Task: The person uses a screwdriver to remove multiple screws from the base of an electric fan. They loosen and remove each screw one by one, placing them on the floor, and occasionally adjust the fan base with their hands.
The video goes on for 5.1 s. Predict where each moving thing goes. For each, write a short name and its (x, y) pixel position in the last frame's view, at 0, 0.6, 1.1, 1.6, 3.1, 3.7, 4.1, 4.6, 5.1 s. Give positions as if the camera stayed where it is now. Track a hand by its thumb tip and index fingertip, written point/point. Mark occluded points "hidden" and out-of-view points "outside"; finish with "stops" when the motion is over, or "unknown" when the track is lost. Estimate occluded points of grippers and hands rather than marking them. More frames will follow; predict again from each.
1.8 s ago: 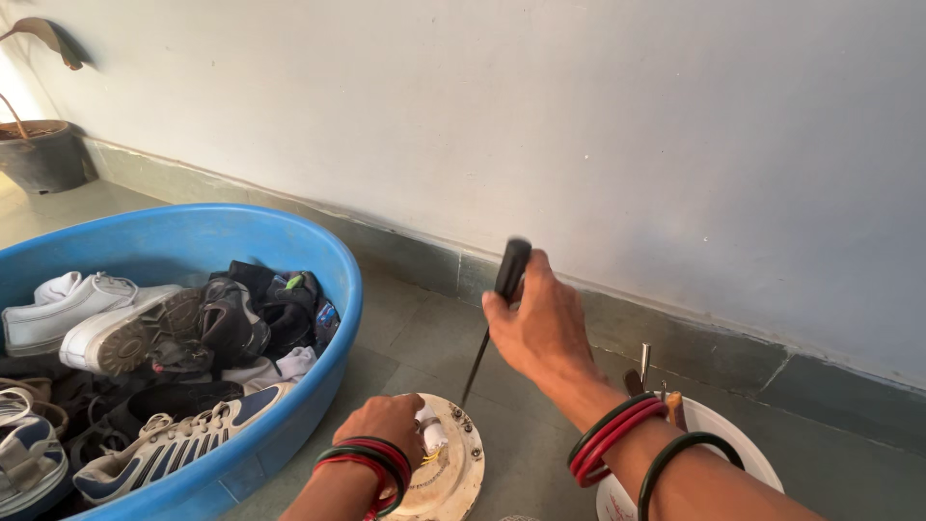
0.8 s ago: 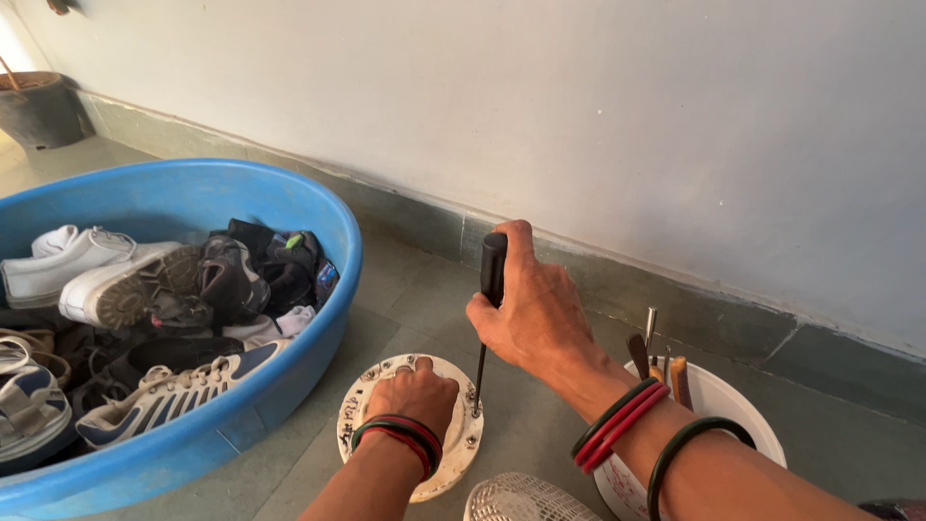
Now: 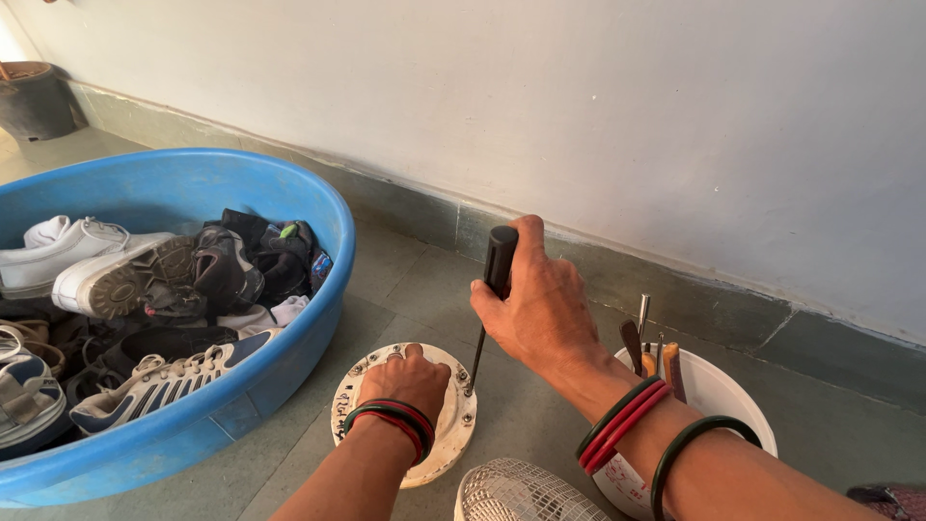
black-handled screwdriver: (489, 301) (488, 301) (483, 301) (468, 298) (485, 304) (479, 311) (473, 306) (476, 310) (447, 306)
left hand: (413, 415)/(426, 388) (415, 413)/(428, 387) (420, 395)/(431, 379) (425, 387)/(433, 381) (405, 384)/(402, 378) (401, 388)/(402, 379) (400, 385)/(403, 379) (401, 387)/(402, 377) (412, 392)/(402, 375)
right hand: (478, 284)/(516, 242) (475, 283)/(515, 243) (468, 285)/(503, 261) (434, 290)/(476, 263) (476, 267)/(493, 242) (468, 275)/(482, 247) (459, 276)/(476, 254) (463, 271)/(503, 269) (444, 276)/(481, 277)

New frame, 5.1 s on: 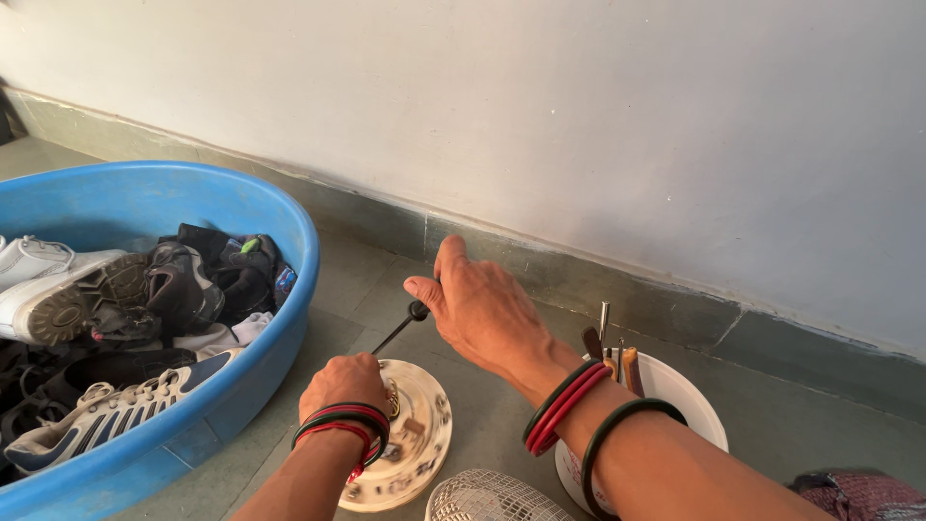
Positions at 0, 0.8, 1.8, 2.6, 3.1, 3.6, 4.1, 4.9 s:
black-handled screwdriver: (414, 313) (411, 303) (414, 337) (438, 311) (435, 316) (453, 322) (445, 326) (439, 319)
round cream fan base: (388, 434) (380, 442) (375, 431) (369, 397) (376, 395) (375, 398) (371, 397) (378, 392)
left hand: (380, 401)/(370, 384) (365, 429)/(367, 398) (387, 429)/(371, 379) (375, 472)/(406, 381) (391, 502)/(391, 407) (400, 510)/(389, 406) (402, 520)/(384, 407) (391, 499)/(390, 407)
right hand: (410, 283)/(447, 283) (386, 278)/(411, 243) (390, 294)/(412, 255) (422, 262)/(424, 234) (411, 299)/(421, 271) (436, 271)/(464, 272) (447, 311)/(448, 299) (422, 269)/(469, 272)

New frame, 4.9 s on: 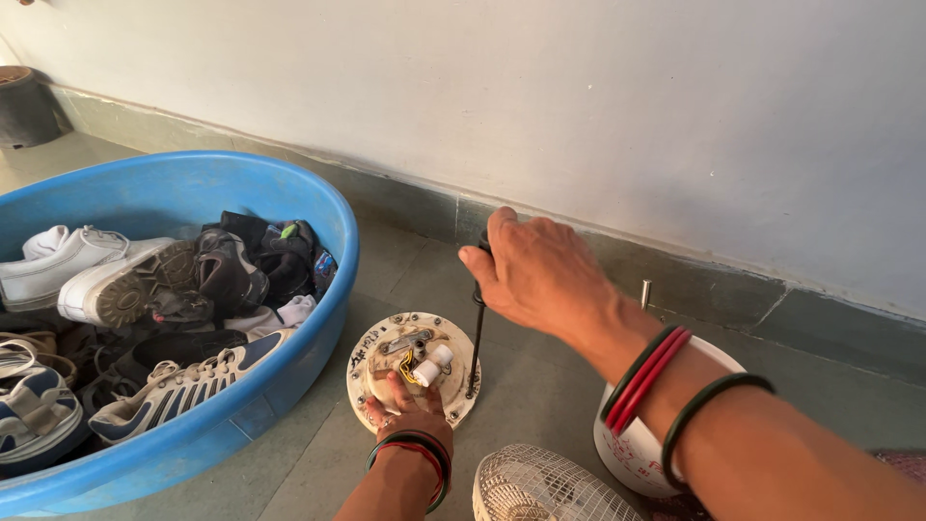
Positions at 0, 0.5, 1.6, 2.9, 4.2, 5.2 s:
black-handled screwdriver: (480, 301) (479, 306) (475, 305) (456, 308) (489, 298) (469, 314)
left hand: (431, 476)/(426, 389) (443, 488)/(419, 395) (443, 456)/(423, 400) (380, 414)/(393, 408) (428, 423)/(424, 387) (431, 421)/(428, 381)
right hand: (463, 252)/(509, 255) (458, 267)/(464, 259) (440, 273)/(461, 248) (434, 291)/(433, 261) (474, 268)/(507, 239) (456, 293)/(470, 263)

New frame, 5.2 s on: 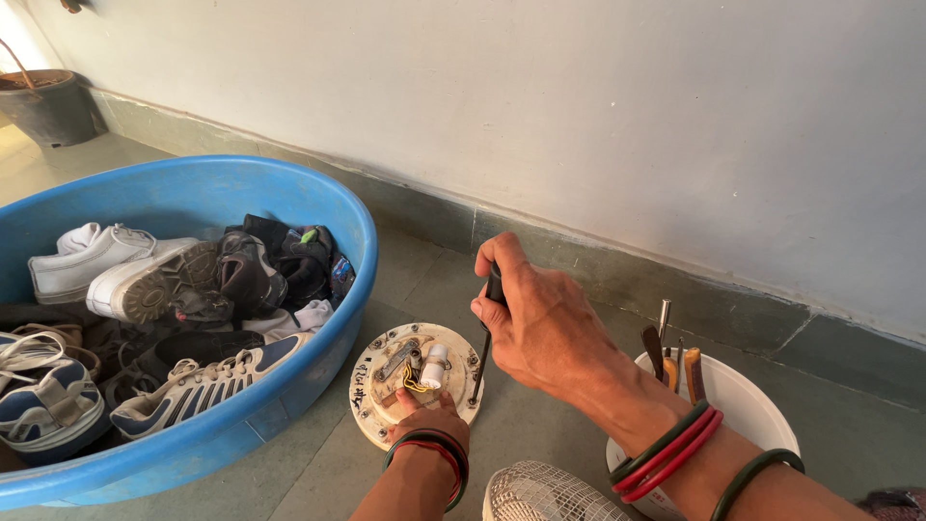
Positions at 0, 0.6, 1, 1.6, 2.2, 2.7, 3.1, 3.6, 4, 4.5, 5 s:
black-handled screwdriver: (489, 326) (506, 327) (502, 342) (493, 310) (469, 273) (480, 285) (476, 282) (451, 280) (461, 275) (472, 271) (494, 281)
round cream fan base: (417, 388) (420, 389) (422, 385) (414, 383) (426, 388) (426, 388) (431, 402) (429, 395) stops
left hand: (444, 430)/(442, 390) (446, 416)/(449, 394) (445, 436)/(439, 401) (444, 469)/(434, 392) (382, 339)/(378, 333) (477, 275)/(479, 260) (470, 346)/(435, 306) (411, 362)/(416, 350) (420, 367)/(422, 354) (423, 355)/(417, 342) (426, 352)/(423, 345)
right hand: (476, 304)/(492, 274) (492, 289)/(510, 282) (504, 336)/(499, 335) (489, 282)/(504, 237) (447, 274)/(459, 249) (489, 246)/(494, 226) (466, 245)/(493, 233) (447, 250)/(470, 242) (460, 242)/(467, 225) (481, 228)/(475, 212) (489, 225)/(495, 208)

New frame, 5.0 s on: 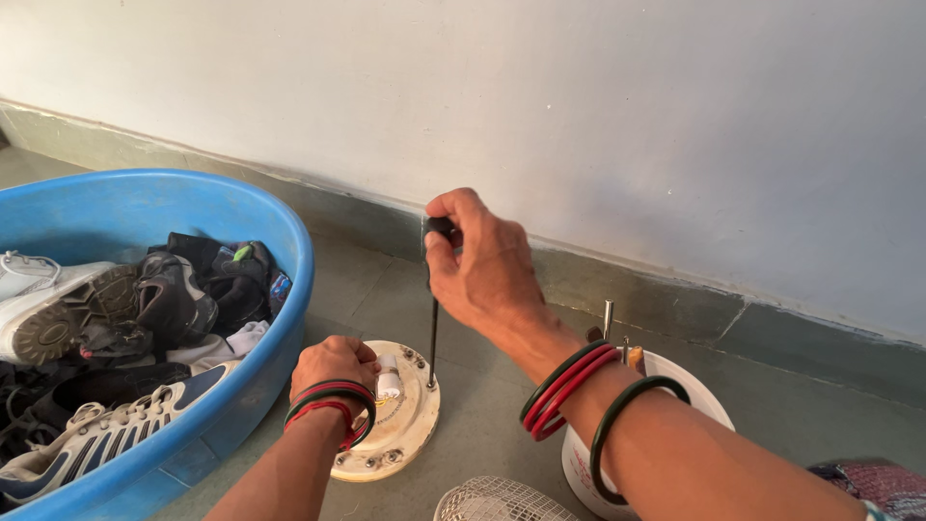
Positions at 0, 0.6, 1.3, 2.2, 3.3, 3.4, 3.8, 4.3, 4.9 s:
left hand: (373, 368)/(370, 361) (372, 373)/(372, 362) (353, 392)/(366, 364) (369, 449)/(365, 361) (359, 465)/(370, 366) stops
right hand: (426, 234)/(433, 215) (430, 243)/(437, 229) (421, 251)/(431, 235) (449, 237)/(449, 215) (441, 221)/(441, 199) (427, 233)/(441, 210) (440, 231)/(453, 210) (414, 241)/(435, 217) (444, 226)/(446, 206)

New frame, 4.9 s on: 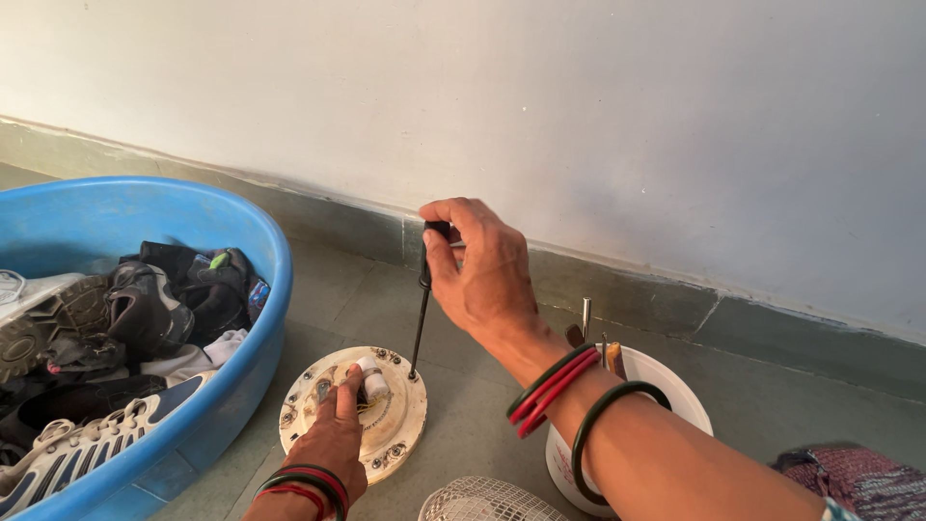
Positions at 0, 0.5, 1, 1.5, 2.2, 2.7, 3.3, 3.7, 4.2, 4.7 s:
black-handled screwdriver: (427, 287) (422, 289) (406, 308) (409, 395) (420, 457) (427, 500) stops
left hand: (340, 469)/(354, 368) (340, 472)/(354, 370) (345, 465)/(354, 369) (379, 417)/(349, 364) (402, 437)/(385, 383) (373, 448)/(396, 388) (368, 448)/(398, 386) (382, 402)/(377, 355) stops
right hand: (421, 227)/(423, 207) (418, 227)/(415, 219) (426, 263)/(410, 259) (379, 458)/(345, 412) (417, 412)/(410, 394) (419, 387)/(417, 381) (422, 403)/(418, 388) (424, 391)/(424, 386) (414, 390)/(424, 388) (412, 386)/(427, 385)

